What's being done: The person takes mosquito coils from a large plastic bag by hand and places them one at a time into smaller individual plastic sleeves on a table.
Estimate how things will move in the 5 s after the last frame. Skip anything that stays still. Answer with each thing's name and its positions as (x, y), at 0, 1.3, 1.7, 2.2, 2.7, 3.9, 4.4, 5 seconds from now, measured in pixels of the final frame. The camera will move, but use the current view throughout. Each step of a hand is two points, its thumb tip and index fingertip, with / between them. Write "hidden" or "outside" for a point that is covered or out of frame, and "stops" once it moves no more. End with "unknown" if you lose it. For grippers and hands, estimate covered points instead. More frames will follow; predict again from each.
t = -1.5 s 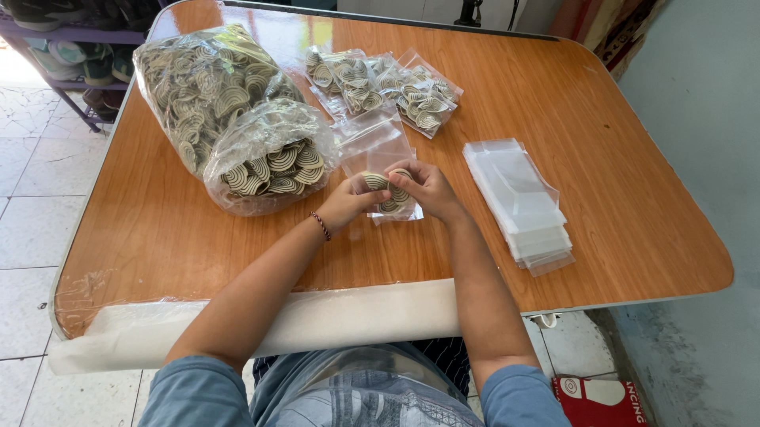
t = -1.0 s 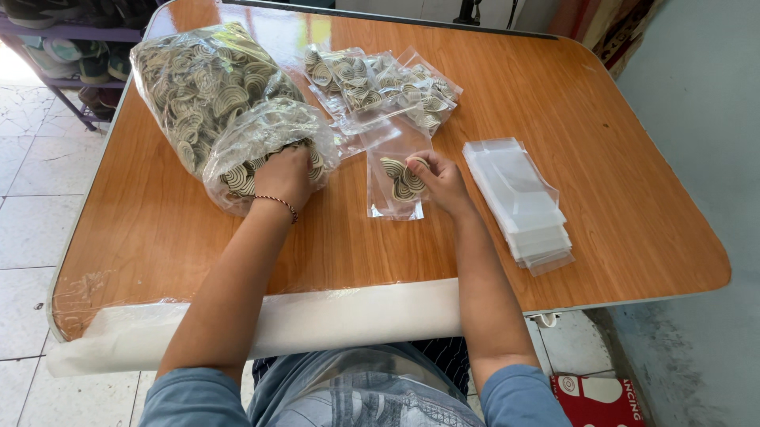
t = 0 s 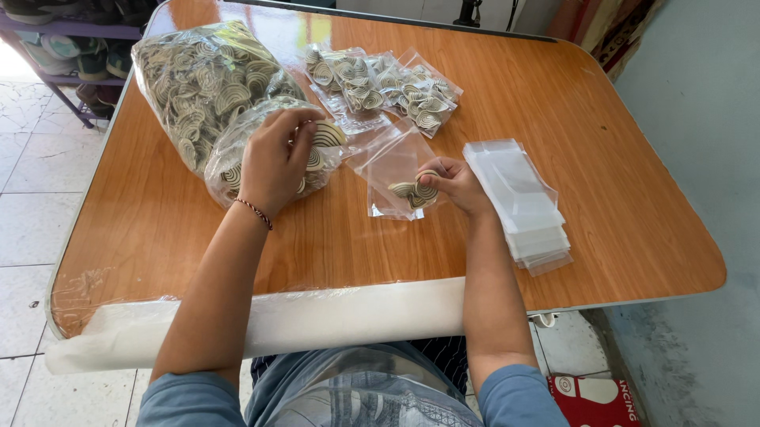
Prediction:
clear plastic sleeve with coils: (395, 170) (387, 176) (387, 174) (383, 172) (373, 188) (386, 188) (383, 190) (382, 196)
spiral mosquito coil: (329, 134) (349, 146) (321, 116) (341, 127) hidden (438, 158) (415, 167) (414, 187)
left hand: (310, 126)/(318, 116) (333, 137)/(344, 131) (302, 126)/(323, 116) (405, 199)/(349, 120) (394, 203)/(372, 148) (403, 209)/(376, 138) (404, 214)/(386, 141) (407, 228)/(393, 144)
right hand: (420, 179)/(420, 169) (412, 187)/(412, 179) (412, 182)/(412, 173) (363, 199)/(378, 191) (423, 168)/(394, 168) (427, 157)/(427, 148) (406, 176)/(414, 160) (408, 197)/(410, 181)

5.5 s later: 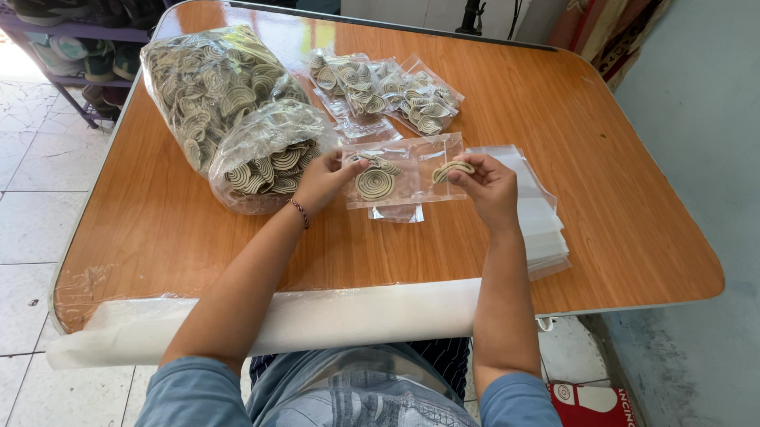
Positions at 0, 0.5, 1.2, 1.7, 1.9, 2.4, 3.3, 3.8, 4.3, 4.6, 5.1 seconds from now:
clear plastic sleeve with coils: (401, 170) (391, 170) (389, 176) (385, 181) (385, 182) (384, 179) (392, 155) (409, 170) (420, 170) (430, 164) (422, 166)
spiral mosquito coil: (452, 171) (427, 177) (393, 189) (386, 194) (386, 196) (383, 192) (400, 164) (418, 175) (434, 171) (445, 163) (426, 165)
left hand: (366, 165)/(355, 159) (365, 163)/(355, 155) (365, 164)/(355, 159) (362, 167)/(356, 159) (364, 169)/(356, 158) (368, 172)/(355, 153) (370, 155)/(360, 151) (384, 184)/(376, 171) (364, 163)/(355, 148) (314, 168)/(320, 158) (313, 170)/(312, 156)
right hand: (449, 172)/(457, 158) (439, 174)/(437, 158) (407, 199)/(408, 184) (404, 199)/(399, 189) (402, 203)/(399, 194) (404, 197)/(401, 194) (465, 169)/(418, 162) (399, 181)/(399, 179) (411, 182)/(418, 172) (423, 169)/(434, 157) (414, 176)/(418, 171)

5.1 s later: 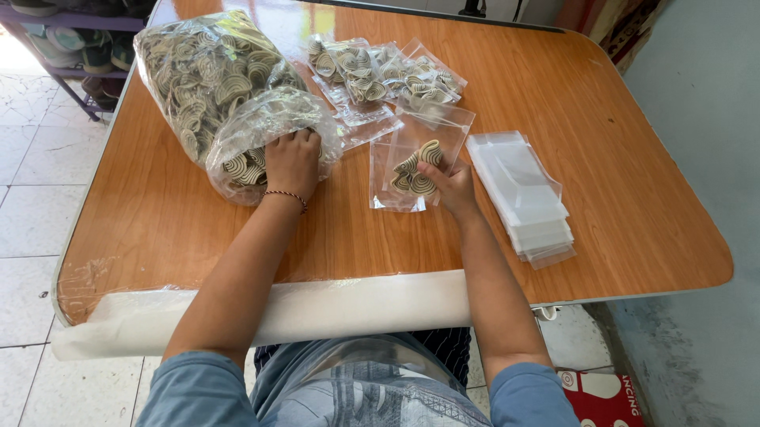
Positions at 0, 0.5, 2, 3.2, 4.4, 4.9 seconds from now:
clear plastic sleeve with coils: (424, 154) (421, 157) (392, 177) (392, 173) stops
spiral mosquito coil: (429, 153) (424, 156) (401, 174) stops
left hand: (314, 160)/(312, 145) (316, 147)/(314, 145) (344, 133)/(342, 128) (347, 136)/(349, 127) stops
right hand: (416, 165)/(420, 159) (410, 170)/(413, 163) (396, 187)/(397, 176) (390, 184)/(399, 177) (388, 184)/(398, 181) (389, 183)/(402, 184)

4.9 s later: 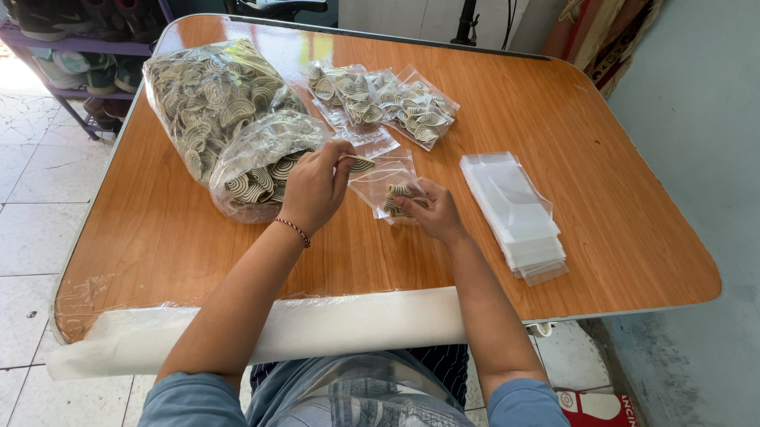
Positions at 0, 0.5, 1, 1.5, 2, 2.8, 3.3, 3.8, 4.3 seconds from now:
clear plastic sleeve with coils: (387, 189) (390, 187) (390, 188) (385, 194) (381, 198) (386, 197) (385, 198) (384, 200) (385, 206)
spiral mosquito coil: (359, 164) (369, 167) (378, 171) (369, 174) (366, 182) (373, 172) (373, 177) (368, 188) (365, 193)
left hand: (351, 159)/(350, 154) (358, 166)/(359, 161) (362, 167)/(365, 160) (350, 167)/(368, 161) (353, 172)/(361, 168) (374, 183)/(368, 157) (378, 185)/(368, 161) (375, 180)/(358, 174) (382, 188)/(365, 179)
right hand: (387, 201)/(399, 202) (390, 200)/(397, 195) (390, 200)/(399, 199) (389, 206)/(391, 198) (387, 211)/(390, 202) (391, 206)/(391, 199) (390, 208)/(391, 199) (384, 209)/(384, 190) (386, 210)/(388, 199)

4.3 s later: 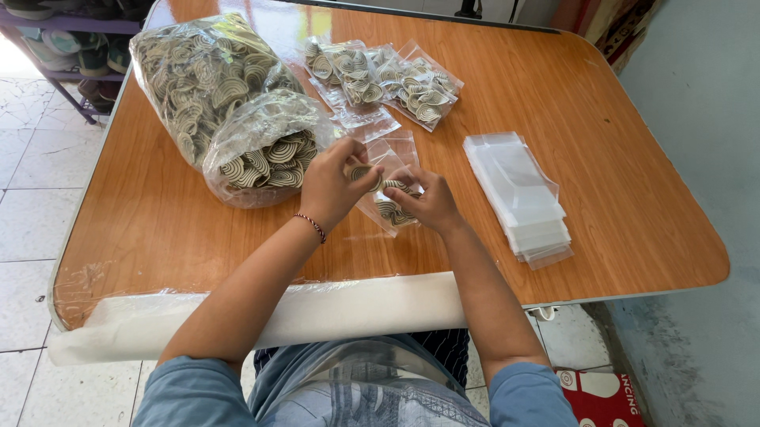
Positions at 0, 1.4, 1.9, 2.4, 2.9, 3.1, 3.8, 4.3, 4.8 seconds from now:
clear plastic sleeve with coils: (384, 190) (400, 174) (396, 198) (397, 204) (342, 150) (320, 129) (309, 145) (328, 182) (352, 200)
spiral mosquito coil: (363, 177) (390, 156) (394, 179) (391, 182) (328, 133) (312, 121) (300, 117) (328, 154) (359, 189)
left hand: (380, 171)/(363, 162) (377, 163)/(361, 124) (390, 189)/(394, 175) (405, 192)/(401, 174) (342, 142)/(341, 122) (335, 128)/(325, 105) (312, 120)/(301, 99) (342, 161)/(342, 138) (363, 200)/(372, 180)
right hand: (385, 194)/(388, 182) (405, 169)/(404, 165) (410, 168)/(404, 168) (402, 169)/(406, 168) (382, 183)/(379, 179) (339, 213)/(340, 202) (325, 177)/(331, 179) (363, 176)/(372, 168) (406, 154)/(408, 144)

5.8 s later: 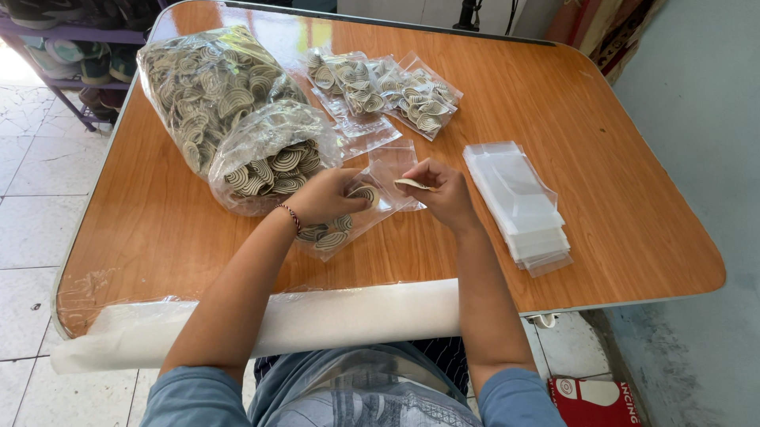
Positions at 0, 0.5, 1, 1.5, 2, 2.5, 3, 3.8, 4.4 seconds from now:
clear plastic sleeve with coils: (359, 213) (359, 213) (356, 207) (355, 206) (355, 210) (355, 216) (355, 217) (376, 212) (378, 210)
spiral mosquito coil: (363, 196) (365, 195) (360, 194) (360, 194) (362, 194) (363, 198) (364, 204) (382, 200) (386, 198)
spiral mosquito coil: (412, 184) (398, 190) (389, 189) (385, 191) (383, 194) (380, 207) (376, 217) (397, 211) (400, 210)
left hand: (367, 207)/(371, 187) (368, 206)/(374, 185) (365, 204)/(369, 184) (370, 201)/(373, 183) (369, 201)/(371, 183) (369, 204)/(373, 180) (375, 207)/(380, 182) (376, 228)/(382, 193) (381, 219)/(382, 199)
right hand: (401, 187)/(404, 177) (393, 190)/(402, 184) (393, 186)/(397, 181) (392, 186)/(390, 173) (387, 192)/(389, 179) (382, 217)/(381, 189) (382, 222)/(384, 205) (398, 195)/(399, 193) (404, 187)/(405, 196)

